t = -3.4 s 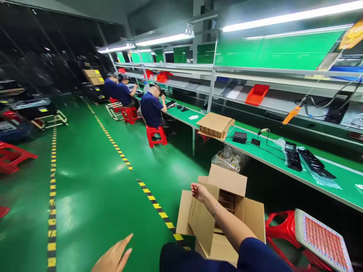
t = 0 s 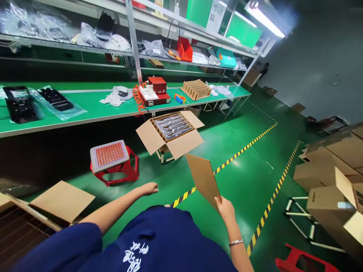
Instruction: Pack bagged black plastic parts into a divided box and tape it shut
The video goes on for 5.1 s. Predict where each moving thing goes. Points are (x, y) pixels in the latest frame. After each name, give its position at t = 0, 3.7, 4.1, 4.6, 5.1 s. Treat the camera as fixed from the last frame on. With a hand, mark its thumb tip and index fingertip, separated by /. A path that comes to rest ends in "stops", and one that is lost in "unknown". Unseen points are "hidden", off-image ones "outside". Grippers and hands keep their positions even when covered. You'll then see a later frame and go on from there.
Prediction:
flat cardboard sheet: (204, 180) (184, 118) (196, 111) (208, 108) (210, 108)
right hand: (217, 199)/(216, 198) (194, 116)/(195, 118) (207, 109)/(208, 111) (220, 109)/(222, 111) (222, 110)/(225, 111)

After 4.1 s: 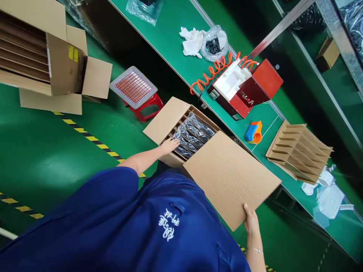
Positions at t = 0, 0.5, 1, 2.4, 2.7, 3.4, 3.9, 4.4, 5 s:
cardboard box with dividers: (190, 140) (190, 140) (190, 140) (190, 140) (192, 144) (197, 152) (200, 156) (194, 161) (188, 160)
flat cardboard sheet: (231, 179) (248, 204) (251, 211) hidden (206, 151) (201, 147) (202, 156) stops
left hand: (173, 147)/(180, 146) (170, 143)/(179, 139) (173, 146)/(182, 141) (181, 132)/(182, 125) unknown
right hand: (243, 202)/(243, 201) (253, 241)/(254, 238) (252, 249)/(255, 248) unknown

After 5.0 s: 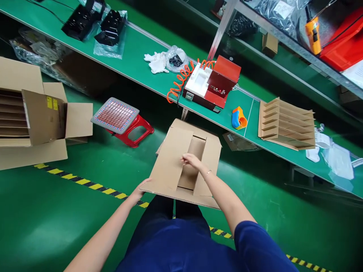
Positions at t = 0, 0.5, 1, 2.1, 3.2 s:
cardboard box with dividers: (186, 165) (187, 165) (188, 157) (188, 159) (188, 153)
blue and orange tape dispenser: (239, 119) (239, 119) (239, 119) (238, 117) (200, 144)
right hand: (180, 161)/(182, 164) (211, 136)/(213, 131) (219, 138)/(217, 140) (233, 121)/(240, 117) (204, 143)/(202, 138)

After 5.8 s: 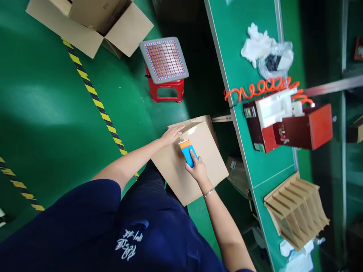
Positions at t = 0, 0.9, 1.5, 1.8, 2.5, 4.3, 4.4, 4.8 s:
blue and orange tape dispenser: (188, 153) (208, 194) (211, 222) (210, 225) (173, 240) (164, 155) (165, 154) (147, 158)
left hand: (180, 132)/(184, 127) (211, 199)/(211, 194) (225, 216)/(217, 214) (229, 189)/(227, 188) (223, 178)/(223, 173) (213, 130)/(214, 127) unknown
right hand: (187, 166)/(191, 153) (207, 197)/(208, 193) (202, 231)/(212, 223) (202, 230)/(212, 224) (164, 248)/(174, 239) (150, 158)/(167, 158) (151, 155)/(168, 155) (127, 161)/(147, 162)

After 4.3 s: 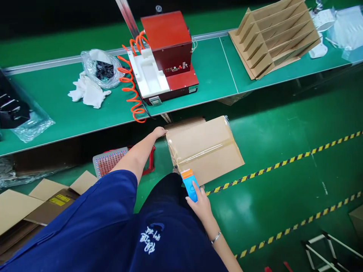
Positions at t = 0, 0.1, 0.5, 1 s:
blue and orange tape dispenser: (190, 184) (189, 183) (191, 197) (194, 193)
right hand: (190, 198)/(192, 182) (188, 196)/(191, 181) (190, 215)/(194, 198) (190, 195)/(194, 189)

